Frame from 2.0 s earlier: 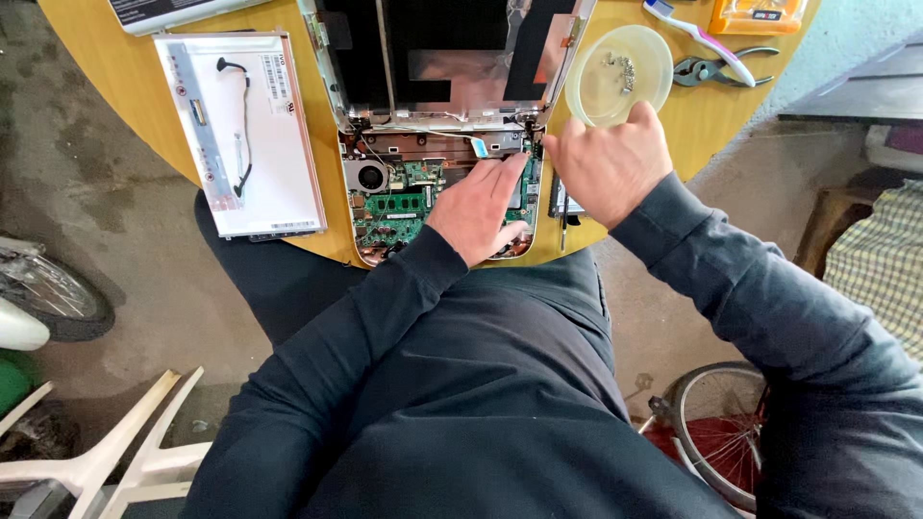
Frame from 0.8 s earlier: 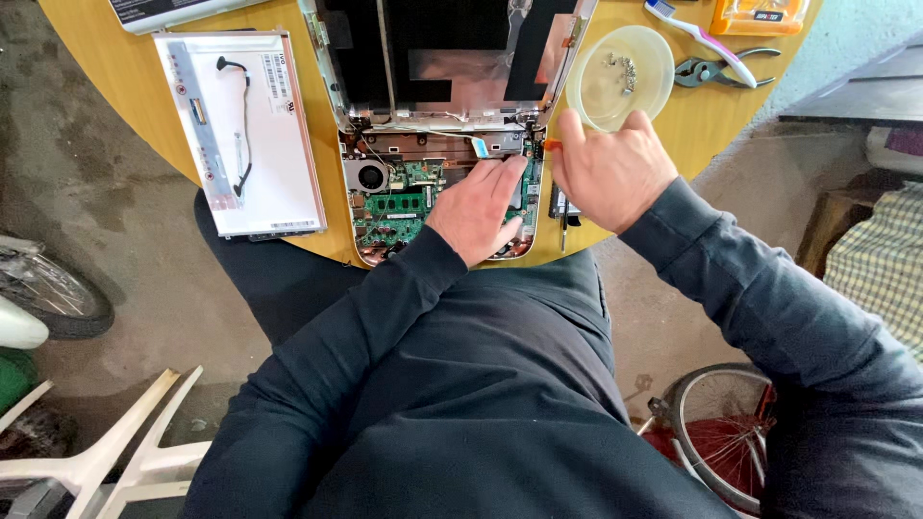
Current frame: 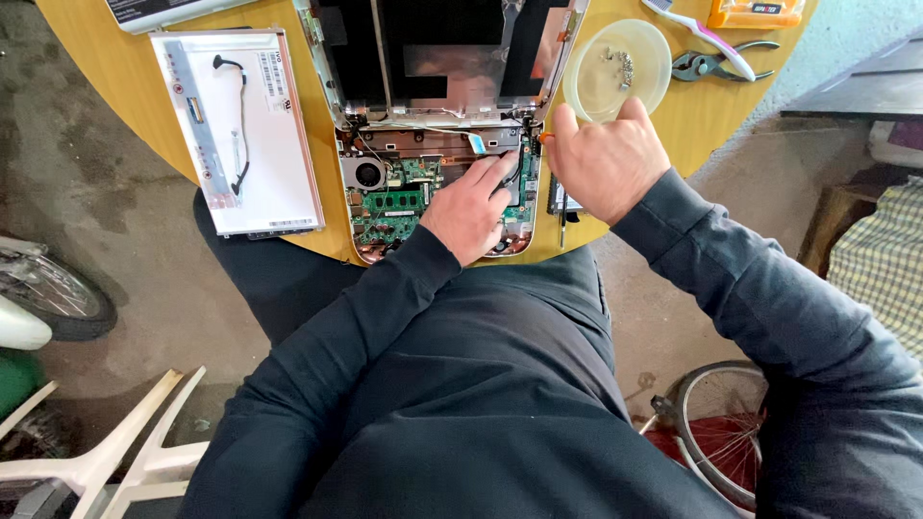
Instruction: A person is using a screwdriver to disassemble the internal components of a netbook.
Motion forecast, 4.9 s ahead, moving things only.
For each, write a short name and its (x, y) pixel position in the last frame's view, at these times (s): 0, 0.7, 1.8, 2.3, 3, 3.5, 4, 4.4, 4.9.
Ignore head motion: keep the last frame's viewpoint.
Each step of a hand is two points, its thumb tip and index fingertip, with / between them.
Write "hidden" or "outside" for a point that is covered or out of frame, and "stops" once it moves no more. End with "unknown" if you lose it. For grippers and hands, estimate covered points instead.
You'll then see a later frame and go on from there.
orange-red handled screwdriver: (547, 138) (552, 137) (548, 138) (549, 138) (548, 134) (547, 136) (549, 136) (602, 208) (579, 239)
right hand: (559, 140)/(571, 139) (566, 132)/(583, 141) (554, 126)/(588, 151) (575, 132)/(581, 141) (554, 125)/(587, 144) (555, 128)/(576, 139) (558, 127)/(586, 129) (614, 205)/(618, 209) (583, 240)/(588, 228)

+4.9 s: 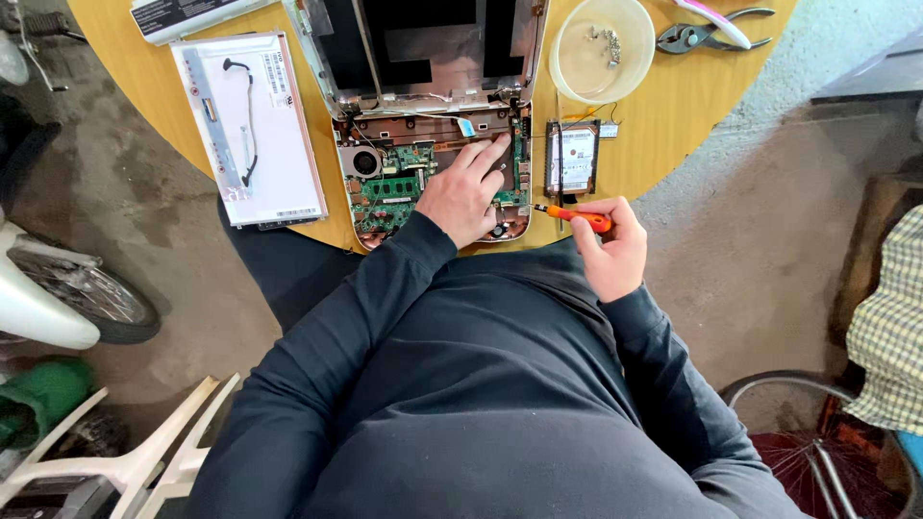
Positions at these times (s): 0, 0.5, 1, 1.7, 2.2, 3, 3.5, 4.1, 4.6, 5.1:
orange-red handled screwdriver: (574, 216) (571, 218) (622, 169) (644, 71) (640, 64) (564, 196) (549, 199) (540, 219) (543, 218) (549, 216)
left hand: (486, 208)/(489, 186) (486, 210)/(489, 188) (489, 213)/(488, 192) (501, 211)/(493, 190) (507, 210)/(492, 189) (497, 208)/(492, 188) (487, 211)/(492, 192) (489, 211)/(489, 193) (489, 212)/(491, 194) (497, 211)/(494, 208)
right hand: (578, 217)/(582, 205) (574, 219)/(581, 208) (625, 168)/(627, 157) (641, 71)/(651, 56) (638, 65)/(646, 52) (589, 183)/(576, 185) (533, 206)/(555, 190) (518, 218)/(534, 215) (523, 215)/(540, 212) (535, 213)/(553, 203)

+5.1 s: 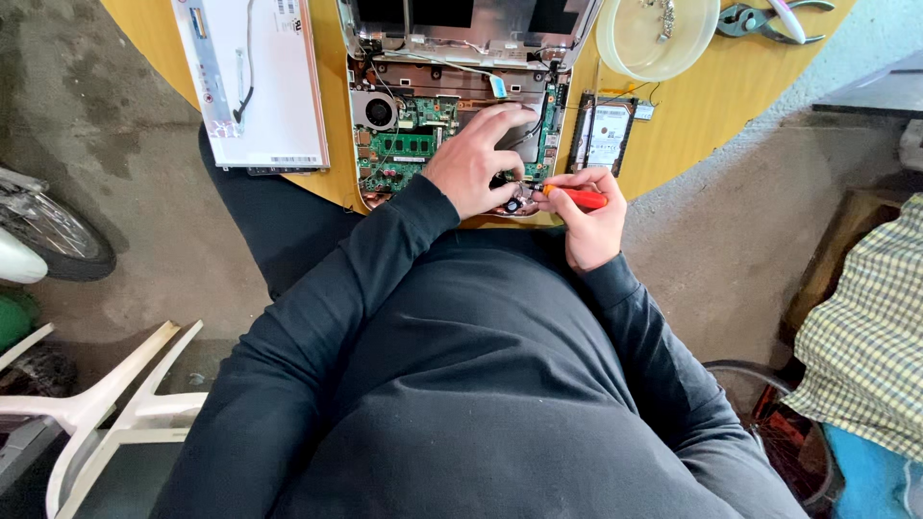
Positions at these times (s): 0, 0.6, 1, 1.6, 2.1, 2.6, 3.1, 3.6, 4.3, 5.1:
orange-red handled screwdriver: (568, 195) (569, 194) (565, 195) (561, 196) (565, 195) (564, 195) (566, 197) (553, 204) (551, 201) (547, 200)
left hand: (514, 182)/(513, 179) (514, 179)/(508, 179) (513, 175)/(502, 183) (512, 174)/(498, 184) (515, 177)/(507, 182) (514, 173)/(504, 182) (504, 173)/(510, 166) (502, 170)/(507, 165) stops
right hand: (554, 189)/(573, 180) (554, 189)/(574, 182) (549, 192)/(570, 189) (542, 193)/(567, 186) (547, 190)/(579, 184) (548, 191)/(575, 187) (541, 196)/(581, 186) (530, 197)/(541, 201) stops

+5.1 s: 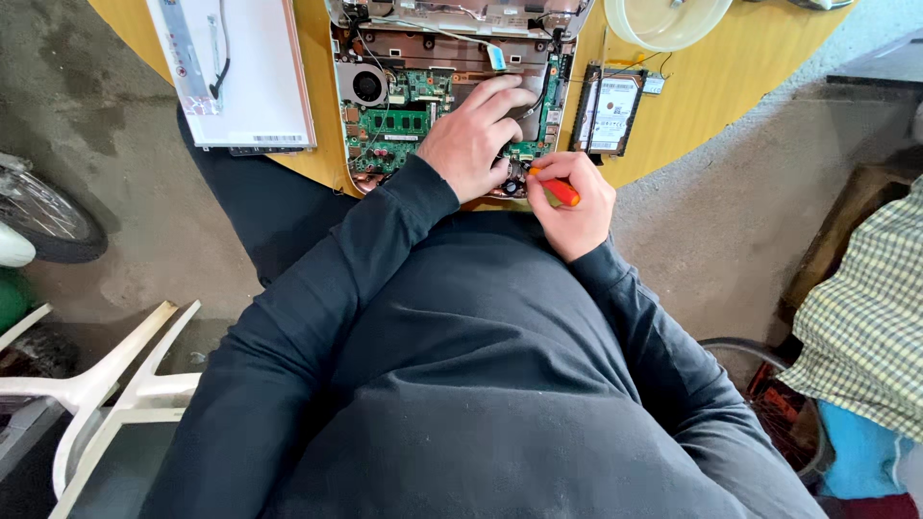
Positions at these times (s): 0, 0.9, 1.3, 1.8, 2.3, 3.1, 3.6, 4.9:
orange-red handled screwdriver: (551, 183) (532, 169) stops
left hand: (502, 146)/(506, 146) (519, 155)/(510, 159) (517, 158)/(507, 149) (506, 142)/(508, 142) (507, 141)/(510, 142) (509, 156)/(510, 142) (511, 155)/(511, 143) (502, 150)/(511, 143)
right hand: (532, 175)/(539, 181) (536, 179)/(542, 172) (531, 159)/(551, 159) (530, 160)/(549, 179) (526, 167)/(551, 168) (533, 177)/(546, 177) (524, 170)/(555, 168) (548, 171)/(557, 177)

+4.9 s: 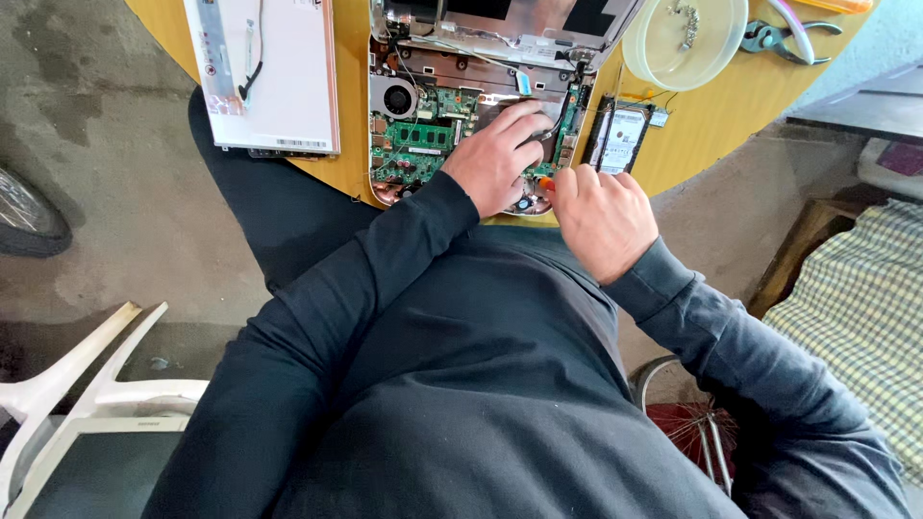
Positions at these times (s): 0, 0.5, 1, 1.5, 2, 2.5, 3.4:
orange-red handled screwdriver: (547, 183) (539, 185) (538, 185) (584, 220) (579, 218) (558, 217) (548, 220)
left hand: (514, 168)/(526, 163) (520, 165)/(524, 160) (518, 170)/(524, 161) (523, 180)/(527, 160) (515, 179)/(512, 163) (531, 174)/(509, 172) (545, 172)/(531, 173)
right hand: (563, 191)/(572, 198) (556, 193)/(562, 202) (552, 190)/(557, 198) (577, 219)/(585, 215) (574, 220)/(573, 217) (556, 229)/(558, 227) (548, 226)/(550, 222)

